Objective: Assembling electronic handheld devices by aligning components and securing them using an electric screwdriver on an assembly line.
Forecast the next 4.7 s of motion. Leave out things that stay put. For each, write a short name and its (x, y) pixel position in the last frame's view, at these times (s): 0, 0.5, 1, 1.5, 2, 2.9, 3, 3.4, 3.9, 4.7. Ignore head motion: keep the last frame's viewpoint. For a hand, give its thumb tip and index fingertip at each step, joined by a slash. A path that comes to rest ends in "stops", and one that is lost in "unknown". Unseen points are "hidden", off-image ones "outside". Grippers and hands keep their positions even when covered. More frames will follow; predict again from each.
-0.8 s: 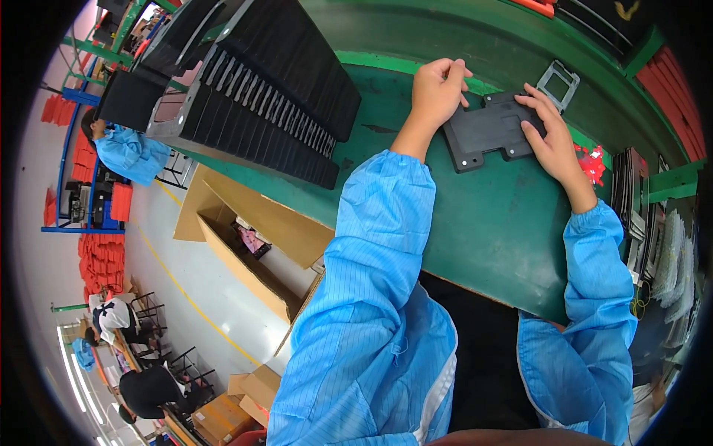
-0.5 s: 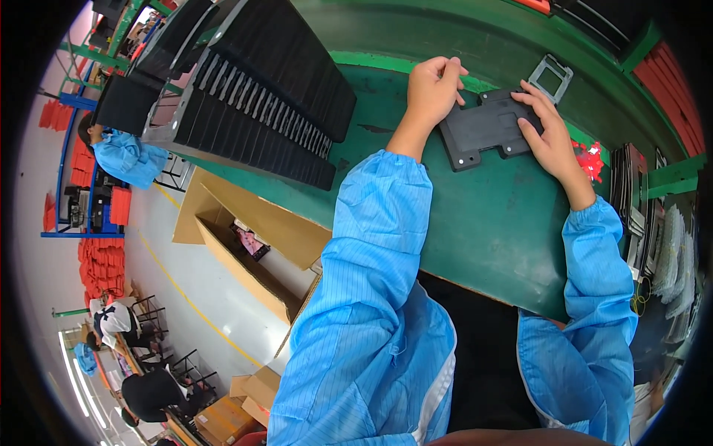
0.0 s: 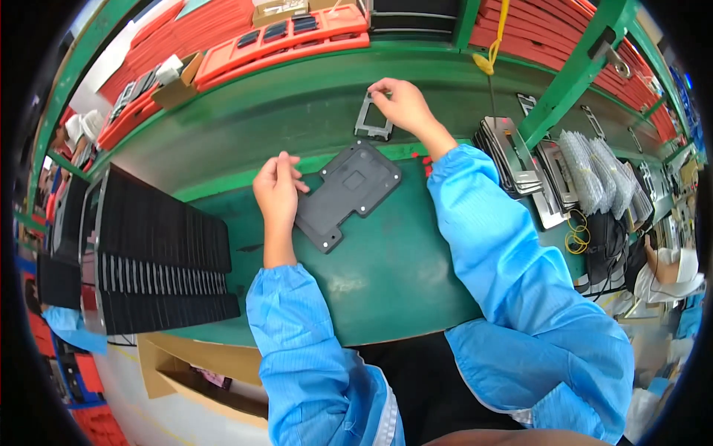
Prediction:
silver metal frame plate: (375, 116) (387, 119) (335, 197) (336, 192) (331, 187) stops
phone screen panel with silver back: (510, 149) (510, 149) (510, 149) (510, 149) (502, 147) (415, 181) (414, 180) (416, 184) (414, 183) (373, 156)
left hand: (285, 152)/(298, 159) (259, 152)/(277, 157) (307, 183)/(302, 189) (315, 205)/(301, 193) (274, 151)/(278, 152) (412, 201)/(420, 185) (409, 195)/(419, 185) (408, 193)/(422, 190) (405, 191)/(414, 188) (325, 167)/(369, 150)
right hand: (368, 100)/(366, 96) (402, 113)/(409, 112) (356, 183)/(364, 173) (359, 180)/(365, 164) (476, 128)/(484, 119) (420, 146)/(405, 140) (420, 145)/(404, 139) (420, 148)/(401, 139) (415, 142)/(411, 131) (380, 161)/(362, 154)

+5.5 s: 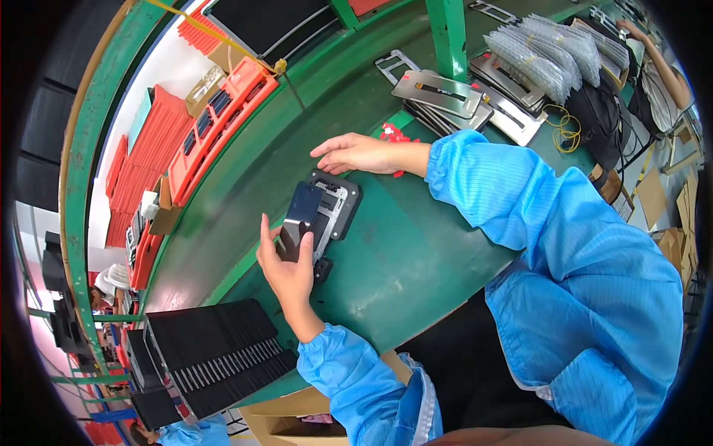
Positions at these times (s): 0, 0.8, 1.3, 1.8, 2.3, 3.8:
phone screen panel with silver back: (300, 221) (317, 213) (315, 215) (317, 220) (318, 217) (313, 222)
thin metal tool on yellow elastic cord: (295, 94) (295, 94) (295, 94) (295, 94) (295, 94) (315, 219)
left hand: (308, 237)/(264, 217) (329, 228)/(281, 208) (326, 229)/(283, 211) (302, 254)/(285, 239) (307, 253)/(286, 240) (330, 255)/(298, 232)
right hand: (324, 159)/(313, 157) (334, 188)/(310, 166) (336, 192)/(309, 171) (337, 192)/(319, 183) (325, 170)/(311, 166) (353, 266)/(354, 265)

